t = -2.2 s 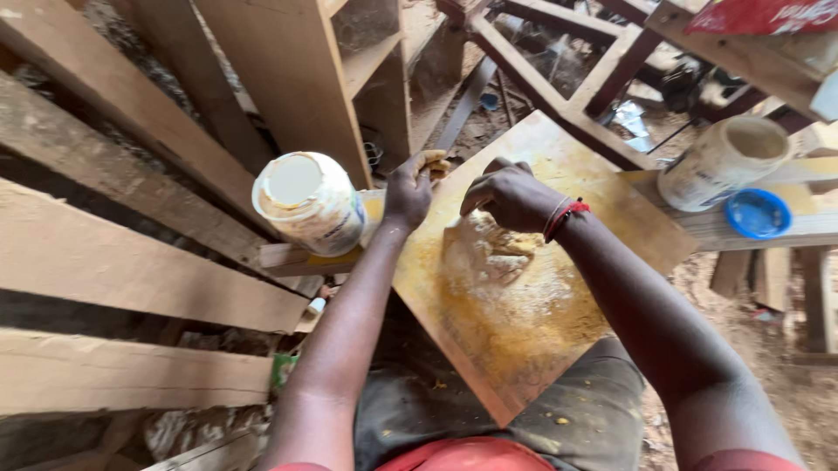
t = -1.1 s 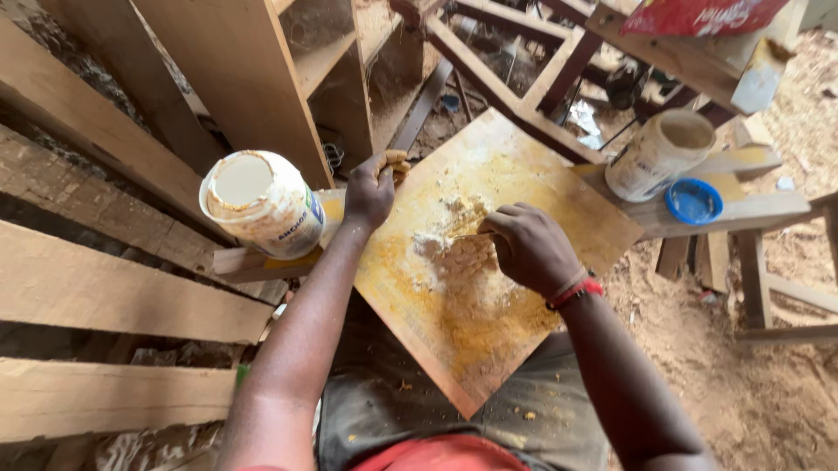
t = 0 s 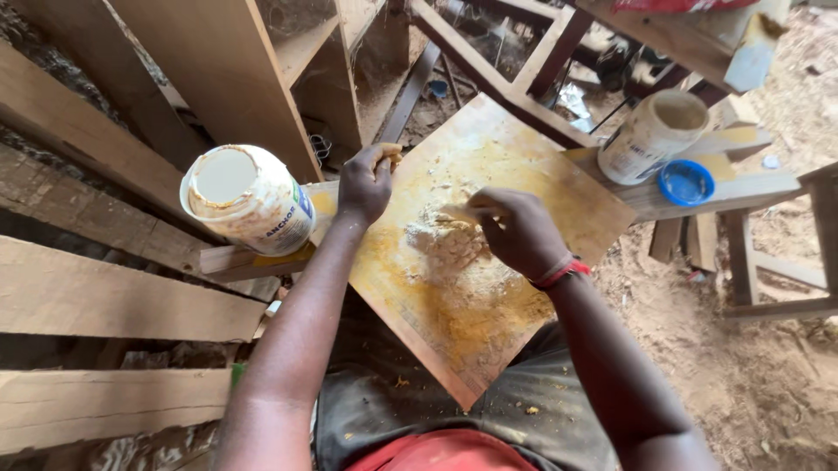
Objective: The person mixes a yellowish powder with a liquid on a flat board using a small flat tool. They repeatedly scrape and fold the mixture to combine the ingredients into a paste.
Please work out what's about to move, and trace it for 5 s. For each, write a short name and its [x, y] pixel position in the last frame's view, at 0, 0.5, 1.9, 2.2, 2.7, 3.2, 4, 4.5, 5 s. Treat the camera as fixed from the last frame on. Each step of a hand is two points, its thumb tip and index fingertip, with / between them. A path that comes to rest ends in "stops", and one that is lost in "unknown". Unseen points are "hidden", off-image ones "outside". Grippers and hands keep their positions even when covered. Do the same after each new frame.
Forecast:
small flat scraper: [461, 213] [514, 237] [448, 237] [466, 281] [462, 232] [456, 219] [465, 211] [448, 192] [441, 223]
lump of yellowish paste: [448, 235] [459, 224] [447, 222] [451, 221] [456, 217] [445, 220] [448, 219] [450, 219] [448, 243]
right hand: [481, 216]/[473, 209] [522, 244]/[532, 236] [465, 239]/[462, 238] [496, 315]/[467, 290] [479, 242]/[463, 236] [472, 213]/[471, 219] [482, 198]/[478, 208] [462, 192]/[445, 191] [466, 218]/[451, 221]

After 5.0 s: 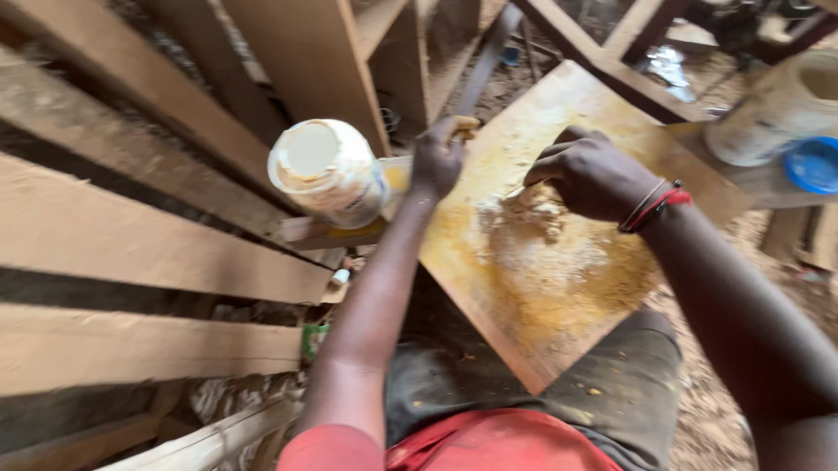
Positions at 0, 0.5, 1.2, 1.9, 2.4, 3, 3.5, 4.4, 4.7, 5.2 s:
small flat scraper: [521, 191] [535, 192] [533, 203] [480, 228] [533, 185] [555, 190] [574, 192] [482, 195] [488, 194] [531, 126]
lump of yellowish paste: [526, 212] [528, 198] [528, 192] [535, 193] [516, 181] [522, 190] [531, 195] [545, 188] stops
left hand: [459, 137]/[476, 120] [460, 127]/[475, 118] [460, 127]/[475, 118] [465, 124]/[477, 115] [466, 123]/[476, 113] [462, 123]/[476, 115] [461, 125]/[473, 117] [458, 121]/[470, 113] stops
right hand: [550, 186]/[532, 189] [557, 188]/[546, 189] [559, 202]/[551, 205] [481, 265]/[479, 241] [547, 205]/[539, 188] [584, 187]/[568, 179] [588, 189]/[575, 189] [497, 190]/[490, 178] [514, 184]/[510, 179] [543, 132]/[526, 132]

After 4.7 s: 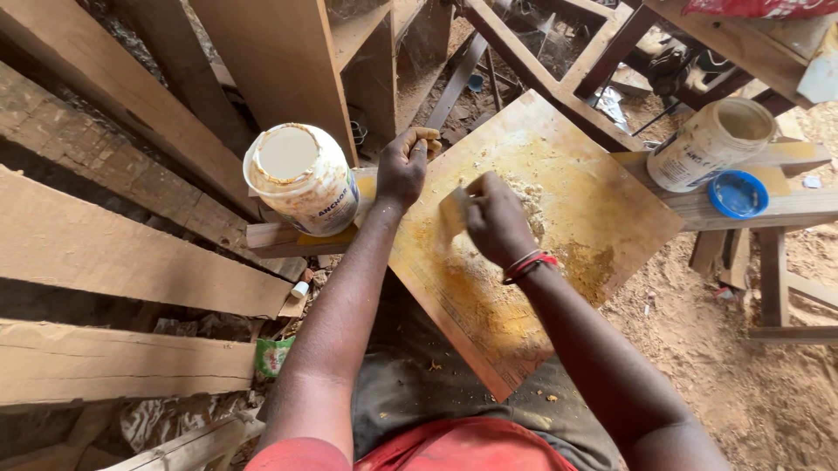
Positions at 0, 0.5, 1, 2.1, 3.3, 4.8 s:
small flat scraper: [453, 212] [495, 151] [486, 203] [623, 260] [620, 289] [549, 258]
lump of yellowish paste: [521, 207] [521, 207] [507, 217] [516, 215] stops
left hand: [424, 140]/[436, 134] [426, 136]/[437, 130] [427, 138]/[439, 131] [427, 136]/[438, 132] [450, 146]/[438, 141] [455, 164]/[440, 153]
right hand: [478, 204]/[475, 199] [506, 157]/[490, 155] [522, 202]/[494, 204] [635, 287]/[636, 271] [630, 306]/[630, 285] [556, 270]/[555, 258]

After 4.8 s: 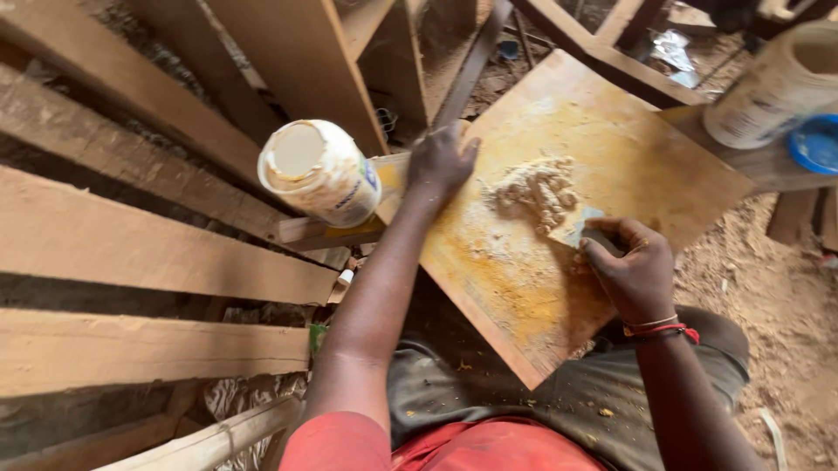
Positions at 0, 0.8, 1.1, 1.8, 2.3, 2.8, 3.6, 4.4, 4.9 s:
small flat scraper: [580, 229] [572, 184] [533, 180] [538, 162] [542, 135] [527, 179] [480, 182] [543, 186] [540, 200]
lump of yellowish paste: [537, 192] [521, 186] [519, 189] [515, 191] [522, 186] [508, 192] [505, 212] [516, 206] [517, 191]
left hand: [476, 137]/[460, 127] [472, 135]/[458, 125] [470, 136]/[453, 129] [471, 136]/[458, 127] [468, 134]/[454, 125] [464, 133]/[450, 122] [440, 125]/[446, 118] [445, 125]/[450, 122] [450, 127]/[452, 125]
right hand: [587, 242]/[587, 228] [561, 180]/[559, 176] [543, 174]/[545, 178] [550, 168]/[547, 168] [563, 133]/[544, 133] [543, 169]/[527, 177] [500, 174]/[480, 184] [558, 191]/[541, 194] [558, 211]/[552, 210]

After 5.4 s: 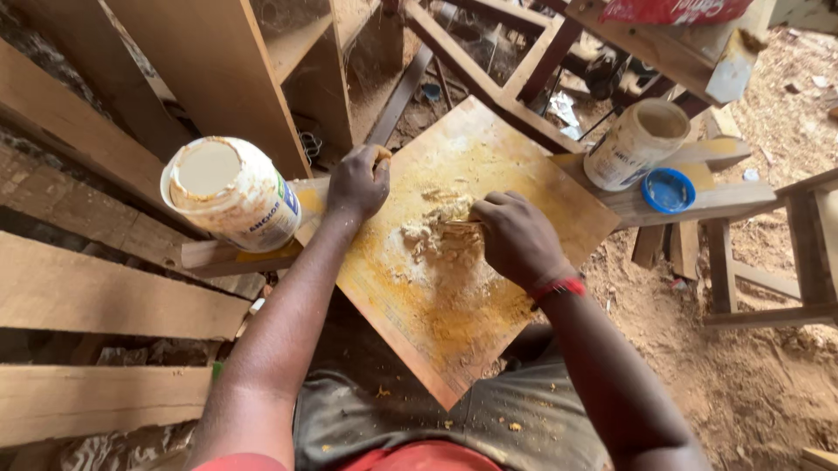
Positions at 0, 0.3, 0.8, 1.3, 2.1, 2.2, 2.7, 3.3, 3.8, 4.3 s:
small flat scraper: [462, 224] [457, 221] [534, 211] [461, 215] [451, 225] [464, 223] [451, 200] [437, 221] [463, 289] [451, 231]
lump of yellowish paste: [441, 228] [447, 233] [464, 231] [445, 225] [437, 218] [442, 219] [454, 237] [436, 233] [448, 234] [439, 216]
left hand: [382, 161]/[384, 161] [378, 164]/[377, 149] [373, 152]/[372, 134] [381, 162]/[382, 150] [384, 161]/[389, 160] [384, 160]/[391, 156] [389, 164]/[390, 159] stops
right hand: [477, 223]/[472, 224] [478, 225]/[470, 223] [540, 200]/[548, 200] [479, 217]/[470, 219] [475, 229]/[467, 233] [488, 224]/[473, 222] [472, 189]/[446, 194] [471, 228]/[450, 223] [494, 320]/[470, 287] [480, 233]/[462, 231]

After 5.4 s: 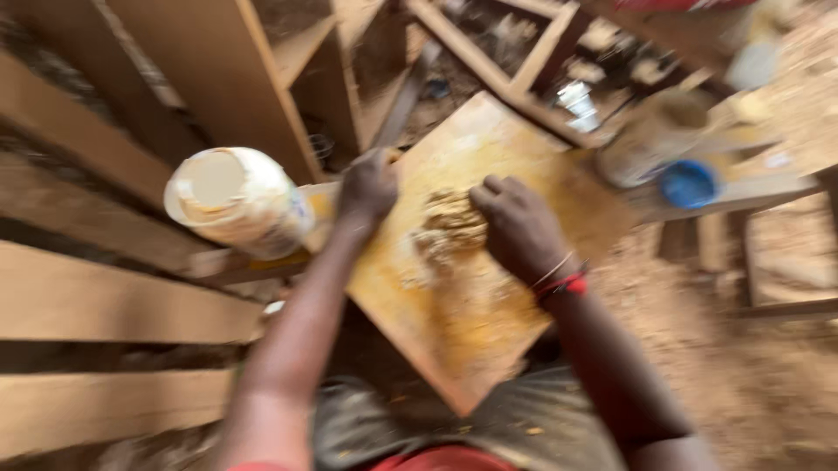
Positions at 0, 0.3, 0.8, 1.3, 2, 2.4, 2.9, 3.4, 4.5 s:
small flat scraper: [473, 212] [482, 218] [428, 255] [472, 210] [401, 193] [424, 227] [407, 198] [459, 206] [481, 255]
lump of yellowish paste: [450, 222] [462, 218] [461, 216] [452, 214] [449, 228] [457, 230] [454, 218] [454, 212] [466, 210]
left hand: [394, 161]/[396, 157] [396, 161]/[396, 151] [398, 164]/[398, 157] [395, 160]/[396, 155] [362, 143]/[379, 144] [345, 145]/[375, 144] [360, 141]/[377, 146] [385, 146]/[388, 150] [388, 143]/[391, 152]
right hand: [491, 215]/[479, 210] [492, 229]/[492, 237] [446, 281]/[441, 270] [481, 203]/[480, 209] [425, 189]/[413, 190] [461, 210]/[435, 213] [437, 176]/[409, 185] [489, 204]/[470, 209] [508, 272]/[495, 261]

